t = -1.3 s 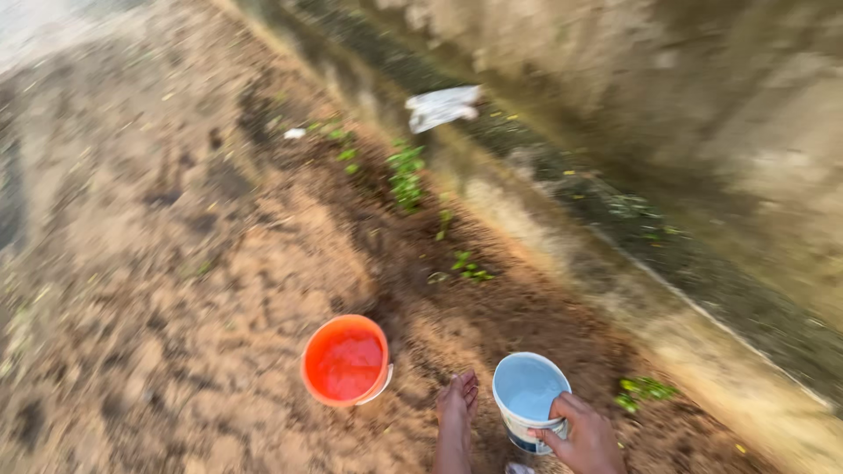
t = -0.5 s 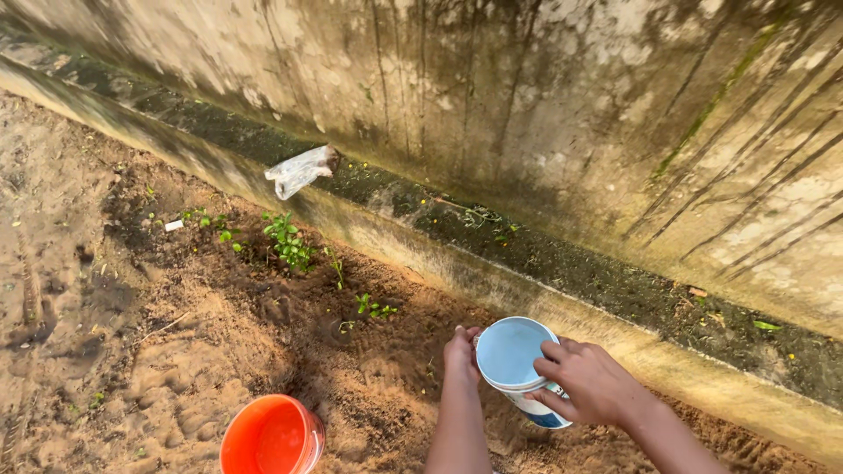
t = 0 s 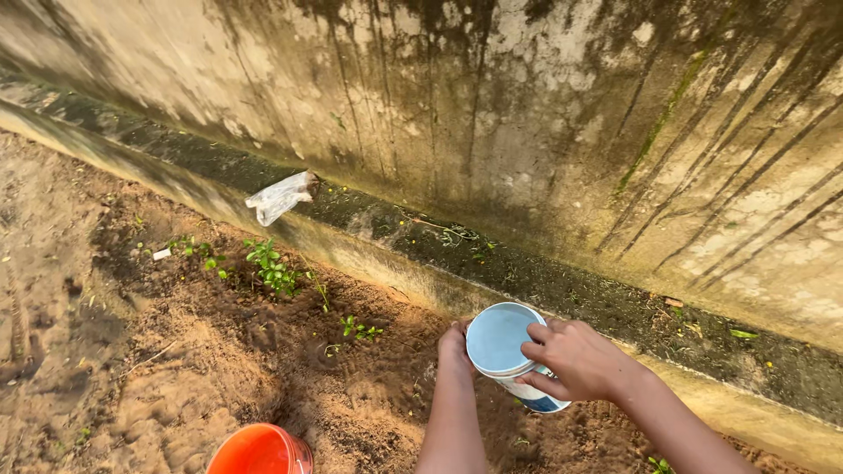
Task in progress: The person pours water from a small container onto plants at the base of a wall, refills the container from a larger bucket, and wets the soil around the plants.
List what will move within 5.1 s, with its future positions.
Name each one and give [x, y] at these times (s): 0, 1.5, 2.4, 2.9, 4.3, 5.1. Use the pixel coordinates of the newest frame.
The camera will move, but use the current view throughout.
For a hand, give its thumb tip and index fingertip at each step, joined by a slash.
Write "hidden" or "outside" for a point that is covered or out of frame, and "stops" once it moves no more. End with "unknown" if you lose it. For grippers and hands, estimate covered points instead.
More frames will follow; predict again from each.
small white and blue plastic container: [514, 353] [501, 324] [633, 373] [663, 351] [607, 360] [612, 342]
left hand: [458, 320]/[472, 320] [444, 279]/[452, 283] [575, 319]/[586, 319] [632, 358]/[636, 341] [606, 370]/[604, 358] [616, 355]/[616, 340]
right hand: [523, 381]/[538, 359] [502, 347]/[522, 327] [632, 388]/[652, 375] [662, 366]/[690, 359] [663, 352]/[657, 341] [646, 352]/[638, 333]

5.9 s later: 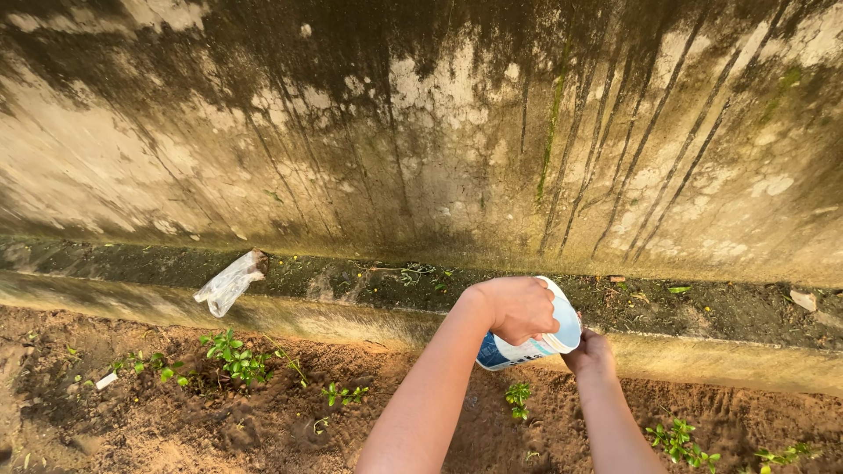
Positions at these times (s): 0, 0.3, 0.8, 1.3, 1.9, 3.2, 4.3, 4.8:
small white and blue plastic container: [533, 327] [530, 323] [551, 330] [652, 387] outside outside outside outside
left hand: [533, 337]/[532, 329] [531, 334]/[527, 322] [546, 343]/[544, 332] [646, 400]/[640, 386] outside [782, 357]/[818, 379] outside outside
right hand: [584, 333]/[571, 318] [589, 320]/[580, 306] [619, 327]/[607, 281] [639, 423]/[735, 367] outside outside outside outside

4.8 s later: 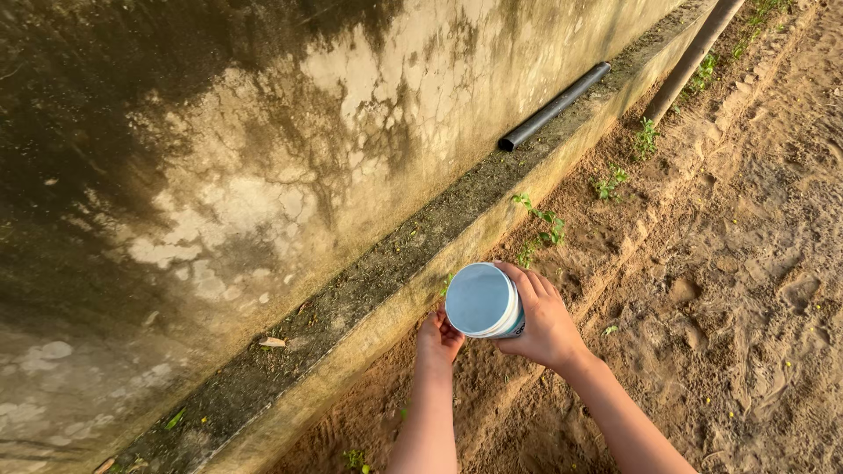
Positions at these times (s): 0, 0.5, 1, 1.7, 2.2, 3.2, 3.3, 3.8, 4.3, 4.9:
small white and blue plastic container: [485, 302] [494, 272] [497, 245] [511, 226] [525, 201] [544, 177] [547, 177] [554, 169] [564, 162] [578, 140]
left hand: [435, 315]/[443, 313] [443, 307]/[448, 309] [443, 286]/[446, 286] [456, 271]/[470, 263] [462, 253]/[474, 244] [474, 247]/[484, 238] [475, 248]/[484, 239] [483, 243]/[490, 238] [490, 232]/[499, 223] [528, 200]/[518, 193]
right hand: [497, 344]/[498, 262] [508, 314]/[509, 233] [507, 285]/[512, 207] [523, 263]/[527, 190] [539, 236]/[535, 165] [563, 204]/[550, 144] [564, 202]/[552, 143] [572, 195]/[560, 137] [582, 190]/[571, 130] [582, 164]/[589, 109]

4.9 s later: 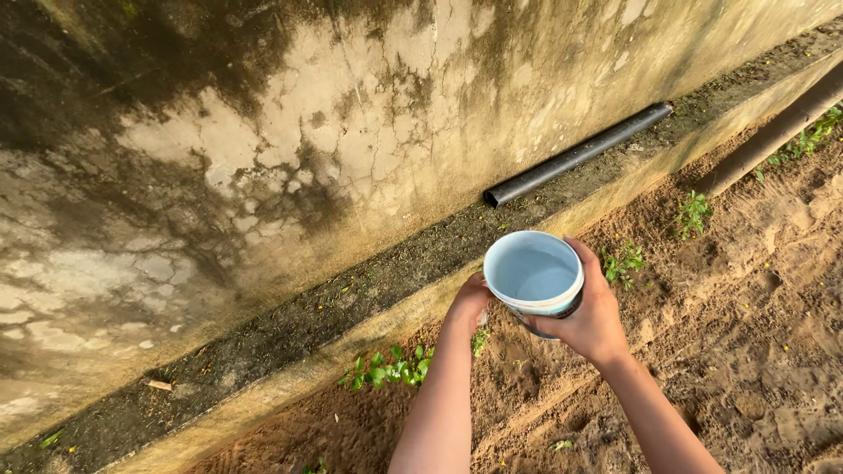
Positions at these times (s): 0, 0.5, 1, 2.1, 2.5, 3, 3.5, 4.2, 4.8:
small white and blue plastic container: [535, 280] [542, 271] [550, 265] [556, 241] [559, 240] [547, 239] [557, 234] [577, 228] [539, 234]
left hand: [500, 287]/[497, 269] [543, 332]/[517, 274] [548, 317]/[525, 278] [475, 262]/[484, 257] [479, 260]/[489, 257] [472, 252]/[485, 248] [475, 249]/[487, 247] [491, 244]/[503, 240] [459, 251]/[471, 243]
right hand: [525, 319]/[570, 238] [542, 304]/[577, 224] [560, 292]/[576, 203] [567, 284]/[564, 192] [569, 283]/[567, 191] [559, 282]/[554, 194] [567, 277]/[563, 188] [586, 270]/[585, 182] [552, 276]/[542, 189]

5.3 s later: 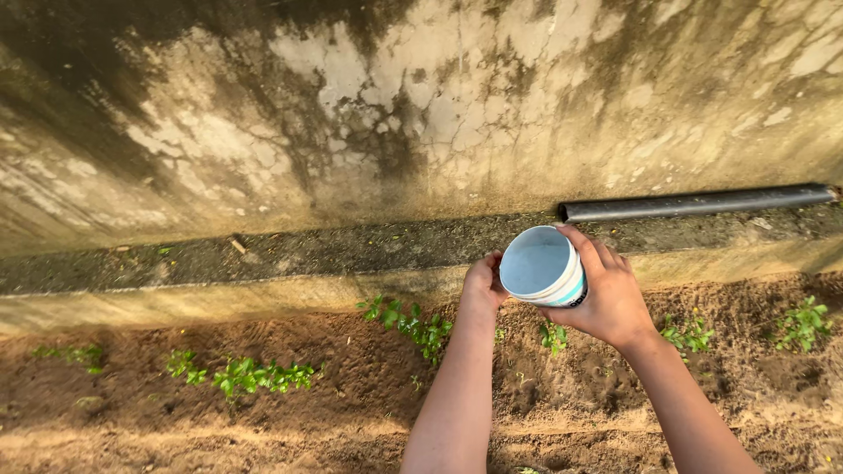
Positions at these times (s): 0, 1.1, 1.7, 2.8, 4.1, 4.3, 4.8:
small white and blue plastic container: [543, 267] [550, 270] [583, 275] [561, 259] [533, 250] stops
left hand: [490, 257]/[502, 256] [491, 253]/[508, 256] [517, 238]/[532, 245] [559, 305]/[539, 214] [528, 302]/[521, 205] [526, 299]/[518, 201] [530, 303]/[528, 204]
right hand: [543, 314]/[563, 225] [549, 315]/[570, 227] [566, 308]/[619, 222] [649, 257]/[631, 240] [583, 239]/[568, 228] [582, 233]/[564, 220] [583, 235]/[569, 227]

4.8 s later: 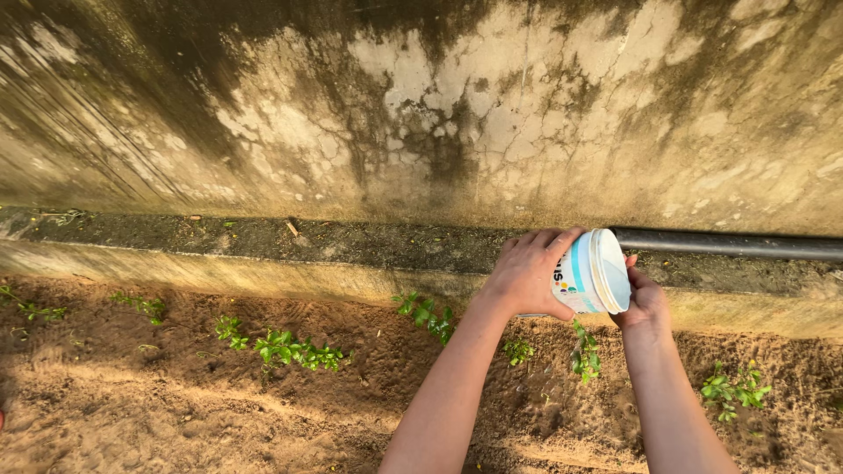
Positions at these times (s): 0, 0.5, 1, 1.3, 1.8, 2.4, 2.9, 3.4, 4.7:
small white and blue plastic container: [581, 274] [592, 275] [588, 263] [585, 261] [590, 275] [610, 274] [636, 283] [641, 288] [649, 283]
left hand: [568, 325]/[578, 225] [578, 327]/[592, 227] [575, 312]/[583, 213] [572, 311]/[578, 212] [578, 324]/[593, 227] [597, 322]/[618, 223] [616, 336]/[636, 228] [643, 347]/[633, 231] [665, 333]/[666, 231]
right hand: [633, 266]/[618, 255] [644, 279]/[630, 266] [644, 258]/[624, 247] [641, 256]/[621, 240] [642, 271]/[626, 257] [670, 276]/[649, 254] [690, 280]/[672, 257] [693, 282]/[675, 262] [704, 287]/[691, 268]

